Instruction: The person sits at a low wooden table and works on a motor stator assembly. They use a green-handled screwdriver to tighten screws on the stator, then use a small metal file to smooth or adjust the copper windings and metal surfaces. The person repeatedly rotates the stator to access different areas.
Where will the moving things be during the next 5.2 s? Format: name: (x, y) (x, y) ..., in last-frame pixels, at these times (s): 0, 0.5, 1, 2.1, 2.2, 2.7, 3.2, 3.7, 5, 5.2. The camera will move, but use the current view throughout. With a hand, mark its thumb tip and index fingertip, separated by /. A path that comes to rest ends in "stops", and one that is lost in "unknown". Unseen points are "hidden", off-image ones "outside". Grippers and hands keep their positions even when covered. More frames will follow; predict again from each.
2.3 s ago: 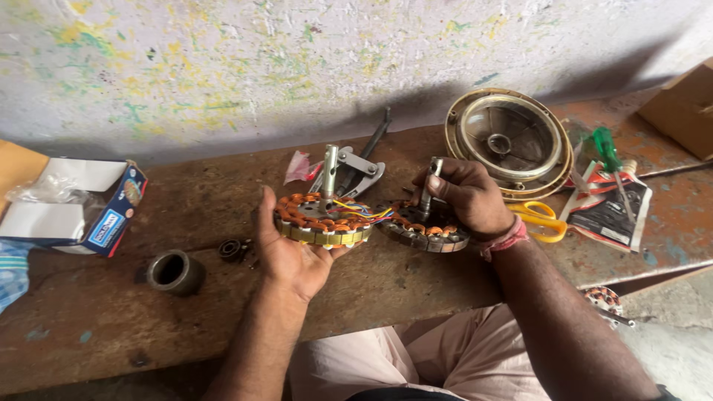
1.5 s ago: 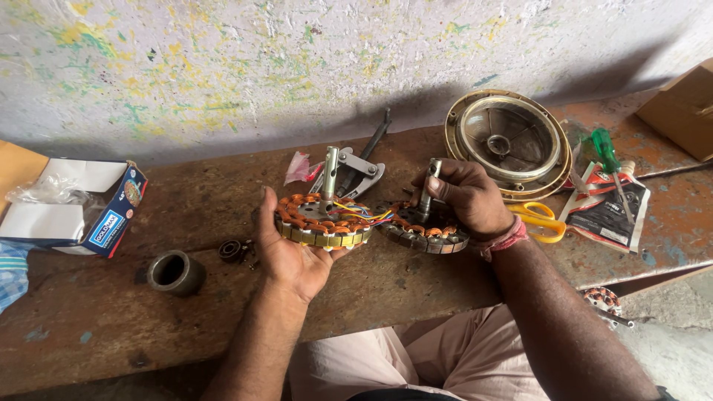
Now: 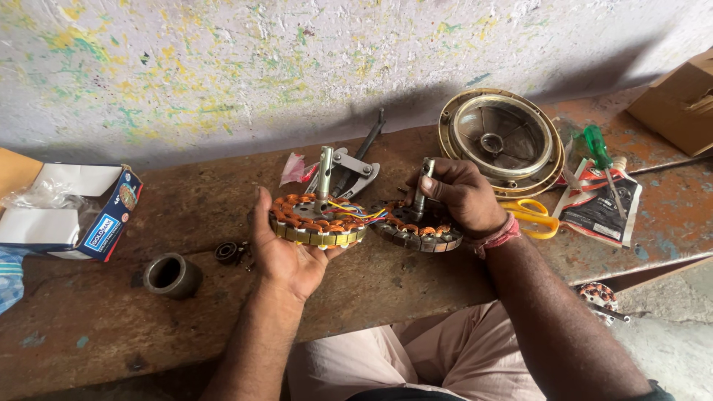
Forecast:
gold-rimmed copper stator with colored wires: (317, 221) (317, 219) (318, 219) (320, 220) (319, 220) (279, 208) (419, 268) (712, 183) stops
dark gray stator with steel shaft: (419, 225) (419, 223) (419, 223) (419, 226) (419, 225) (400, 218) (424, 217) stops
left hand: (255, 194)/(313, 184) (255, 197)/(308, 186) (254, 197)/(309, 183) (256, 198)/(311, 185) (258, 200)/(311, 186) (207, 212)/(267, 165) (347, 243)/(407, 204) (365, 189)/(350, 146) (364, 192)/(361, 181) (362, 192)/(361, 182)
right hand: (422, 179)/(411, 184) (421, 177)/(412, 184) (421, 178)/(411, 186) (422, 179)/(413, 187) (422, 180)/(412, 187) (403, 195)/(403, 188) (439, 284)/(440, 234) outside (562, 173)/(572, 160) (555, 173)/(563, 166)

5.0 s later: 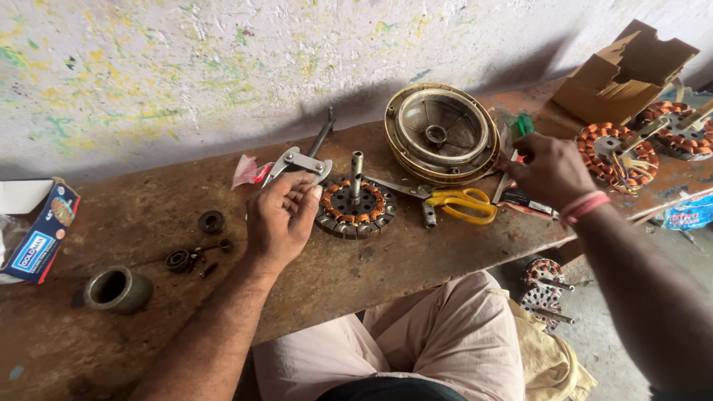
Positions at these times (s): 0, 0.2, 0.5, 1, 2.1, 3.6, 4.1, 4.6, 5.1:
dark gray stator with steel shaft: (355, 207) (355, 207) (355, 207) (336, 217) (321, 211) (300, 224) (305, 212) (342, 281) (334, 255)
small piece of green sandpaper: hidden hidden (566, 105) (353, 149) hidden hidden hidden hidden hidden
left hand: (316, 189)/(313, 179) (315, 190)/(313, 180) (316, 188)/(313, 179) (330, 195)/(306, 187) (355, 184)/(330, 138) (352, 256)/(330, 164) (354, 238)/(322, 149) (370, 315)/(381, 227) (369, 224)/(347, 175)
right hand: (503, 160)/(511, 149) (498, 161)/(505, 155) (588, 111)/(584, 100) (374, 187)/(359, 161) (360, 218)/(360, 197) (347, 228)/(354, 224) (354, 219)/(351, 191) (398, 267)/(367, 253) (398, 238)/(398, 225)

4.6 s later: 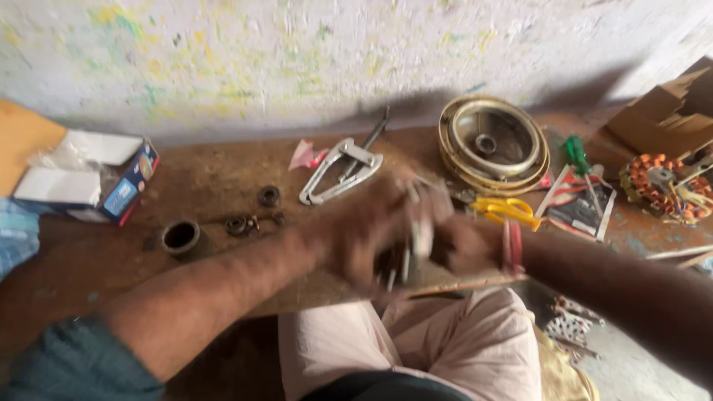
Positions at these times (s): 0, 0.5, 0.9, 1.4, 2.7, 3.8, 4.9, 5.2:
dark gray stator with steel shaft: (412, 232) (400, 209) (416, 240) (426, 276) (425, 244) (433, 269) (382, 183) (382, 184)
small piece of green sandpaper: hidden hidden hidden hidden hidden hidden (455, 191) (415, 171)
left hand: (418, 282)/(440, 202) (425, 201)/(404, 160) (441, 292)/(438, 196) (430, 297)/(461, 301) (451, 296)/(456, 226) (407, 302)/(455, 272) (400, 229)/(377, 132) (398, 229)/(379, 139)
right hand: (434, 257)/(405, 241) (436, 231)/(437, 219) (426, 251)/(397, 244) (462, 298)/(435, 286) (455, 245)/(448, 225) (451, 292)/(415, 274) (462, 211)/(461, 177) (428, 182)/(426, 146)

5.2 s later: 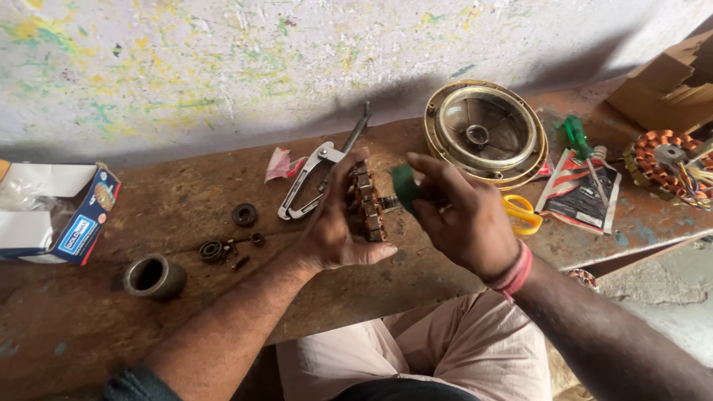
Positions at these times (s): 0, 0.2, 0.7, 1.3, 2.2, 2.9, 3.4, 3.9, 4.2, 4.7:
dark gray stator with steel shaft: (369, 204) (370, 199) (375, 206) (379, 222) (388, 231) (386, 269) (381, 235) (381, 200) (405, 287) (392, 281)
left hand: (389, 255)/(363, 151) (388, 247)/(360, 147) (389, 258)/(371, 154) (396, 277)/(386, 171) (399, 288)/(396, 183) (392, 310)/(395, 249) (390, 299)/(395, 203) (398, 256)/(384, 156) (402, 324)/(415, 280) (392, 322)/(403, 268)
right hand: (420, 201)/(417, 160) (403, 203)/(399, 186) (400, 225)/(388, 195) (406, 224)/(412, 218) (403, 245)/(386, 231) (404, 279)/(385, 268) (400, 243)/(397, 241) (403, 227)/(414, 215) (424, 310)/(386, 286) (407, 285)/(376, 268)

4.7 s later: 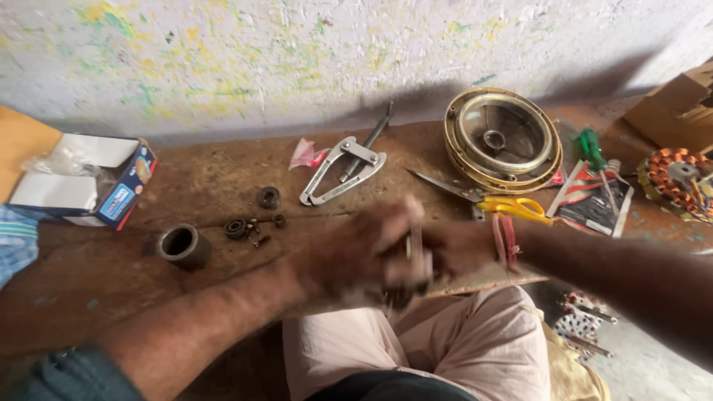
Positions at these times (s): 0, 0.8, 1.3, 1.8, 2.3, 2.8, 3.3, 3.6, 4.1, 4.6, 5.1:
dark gray stator with steel shaft: (404, 258) (407, 261) (383, 196) (390, 202) (394, 197) (393, 193) (392, 189) (394, 195) (389, 194) stops
small piece of green sandpaper: hidden hidden (482, 183) (475, 221) (483, 212) (448, 213) (420, 216) (405, 217) (400, 215) (397, 218) (415, 221)
left hand: (402, 295)/(418, 237) (411, 305)/(427, 269) (393, 249)/(379, 147) (385, 259)/(397, 155) (400, 196)/(372, 192) (421, 168)/(405, 132) (414, 167)/(409, 138) (413, 181)/(415, 139) (403, 183)/(412, 143) stops
right hand: (417, 266)/(388, 250) (416, 271)/(388, 259) (459, 197)/(463, 167) (463, 228)/(470, 204) (465, 224)/(485, 202) (447, 217)/(445, 199) (403, 212)/(398, 192) (399, 188)/(390, 183) (402, 189)/(401, 187) (399, 194)/(393, 189) (403, 194)/(395, 185)

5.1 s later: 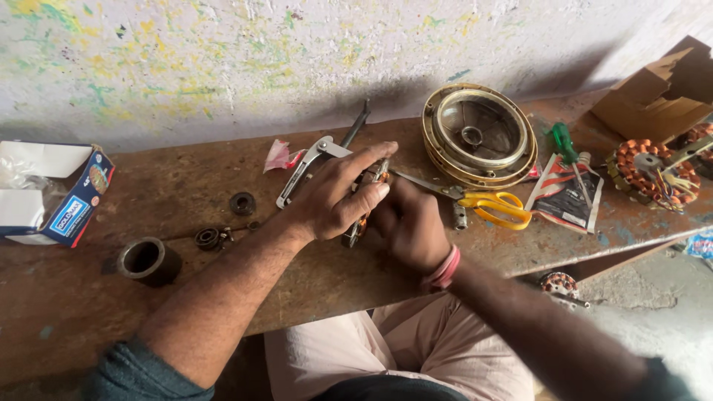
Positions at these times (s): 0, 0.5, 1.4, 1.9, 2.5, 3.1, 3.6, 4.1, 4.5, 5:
dark gray stator with steel shaft: (365, 202) (363, 200) (365, 192) (365, 192) (366, 192) (367, 192) (374, 189) (386, 207) (365, 229) (374, 211)
small piece of green sandpaper: (397, 228) (415, 230) (416, 202) (386, 205) (387, 202) (387, 209) hidden hidden hidden hidden
left hand: (380, 192)/(389, 146) (378, 186)/(383, 140) (384, 173)/(370, 142) (385, 175)/(373, 143) (384, 175)/(373, 144) (386, 175)/(375, 143) (380, 203)/(369, 174) (375, 205)/(419, 232) (401, 221)/(346, 164) (371, 242)/(410, 234)
right hand: (384, 201)/(374, 191) (421, 221)/(416, 204) (429, 190)/(421, 188) (403, 210)/(384, 187) (400, 200)/(386, 201) (386, 208)/(383, 195) (382, 212)/(383, 190) (404, 205)/(387, 191) (379, 247)/(373, 225) (395, 231)/(378, 215)

